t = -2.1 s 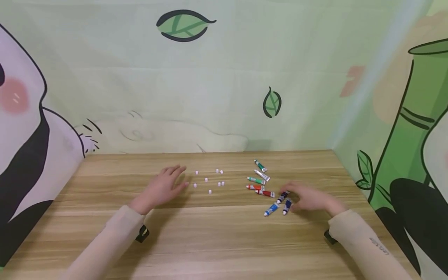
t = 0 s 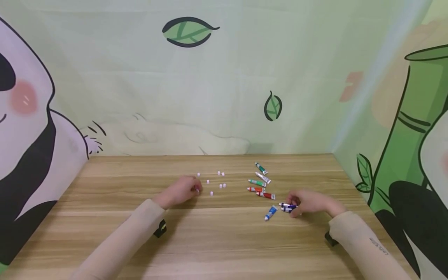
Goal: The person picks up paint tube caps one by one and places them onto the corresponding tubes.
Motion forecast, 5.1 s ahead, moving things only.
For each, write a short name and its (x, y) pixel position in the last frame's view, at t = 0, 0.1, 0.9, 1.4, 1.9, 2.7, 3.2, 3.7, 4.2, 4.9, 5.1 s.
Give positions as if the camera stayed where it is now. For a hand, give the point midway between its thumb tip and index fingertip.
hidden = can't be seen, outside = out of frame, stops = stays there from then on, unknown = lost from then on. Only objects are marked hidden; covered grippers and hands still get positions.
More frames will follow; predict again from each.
purple paint tube: (288, 205) (288, 206) (287, 204) (288, 205) (289, 197) (290, 164) (279, 158) (257, 159) (240, 169) (230, 174) (229, 174)
small white cap: hidden hidden hidden hidden hidden (186, 165) (185, 152) (195, 156) (207, 169) (213, 174) (212, 174)
left hand: (199, 187) (199, 188) (196, 188) (195, 188) (189, 182) (188, 162) (186, 150) (196, 155) (207, 166) (212, 171) (212, 172)
right hand: (281, 205) (281, 205) (280, 202) (282, 202) (282, 193) (283, 163) (272, 157) (253, 159) (238, 168) (229, 172) (228, 172)

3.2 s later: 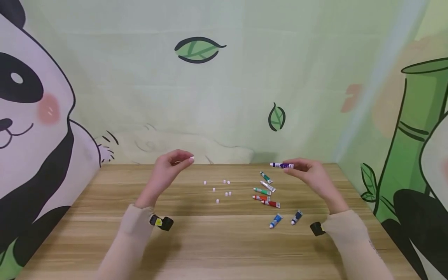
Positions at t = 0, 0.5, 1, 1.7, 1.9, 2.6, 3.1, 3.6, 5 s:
purple paint tube: (283, 165) (262, 166) (245, 175) (235, 180) stops
small white cap: (193, 159) (203, 162) (214, 174) (219, 179) stops
left hand: (194, 157) (203, 161) (214, 171) (219, 177) stops
right hand: (276, 164) (258, 166) (243, 174) (235, 178) (234, 178) stops

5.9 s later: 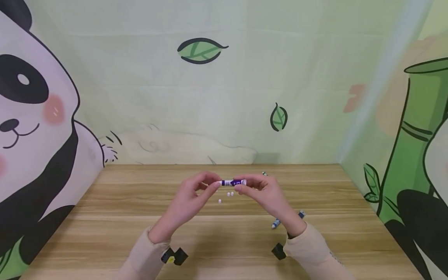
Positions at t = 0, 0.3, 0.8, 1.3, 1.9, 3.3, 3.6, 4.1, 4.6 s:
purple paint tube: (233, 183) (233, 183) (232, 181) (230, 183) (232, 183) (230, 182) (230, 183) (228, 183) (218, 175)
small white cap: (219, 183) (219, 182) (218, 182) (216, 182) (219, 182) (217, 182) (216, 182) (214, 181) (205, 174)
left hand: (219, 180) (219, 180) (218, 180) (216, 180) (218, 181) (217, 181) (217, 181) (215, 180) (205, 172)

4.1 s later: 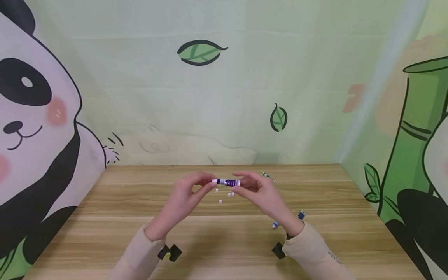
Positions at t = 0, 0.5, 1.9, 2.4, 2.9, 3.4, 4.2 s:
purple paint tube: (227, 183) (217, 175) (189, 171) (191, 177) (192, 180) stops
small white cap: (214, 181) (205, 174) (181, 168) (184, 173) (186, 177) (186, 180) (184, 181)
left hand: (215, 180) (206, 172) (184, 167) (186, 171) (188, 174) (187, 177) (186, 178)
right hand: (230, 179) (238, 178) (252, 178) (252, 179) stops

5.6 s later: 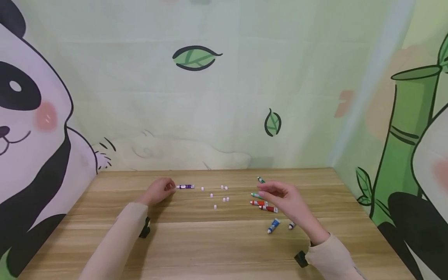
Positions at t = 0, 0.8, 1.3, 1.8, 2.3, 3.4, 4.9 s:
left hand: (177, 185) (177, 191) (185, 194) (188, 200) (189, 203) (187, 205) (206, 202)
right hand: (254, 187) (263, 191) (262, 200) (263, 205) (264, 213) (261, 220) (261, 217)

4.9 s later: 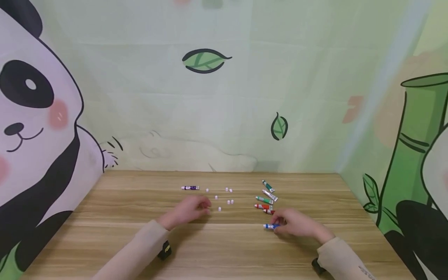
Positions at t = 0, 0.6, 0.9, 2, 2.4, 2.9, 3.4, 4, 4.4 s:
blue paint tube: (272, 226) (270, 227) (270, 227) (269, 227) (270, 226) (272, 216) (276, 190) (268, 175) (260, 171)
small white cap: (220, 208) (220, 208) (220, 208) (220, 209) (220, 207) (219, 190) (211, 163) (213, 154) (216, 153)
left hand: (210, 204) (215, 203) (218, 203) (219, 204) (219, 204) (217, 188) (210, 163) (212, 153) (215, 152)
right hand: (266, 221) (263, 221) (263, 222) (263, 222) (263, 220) (266, 212) (270, 189) (262, 175) (254, 172)

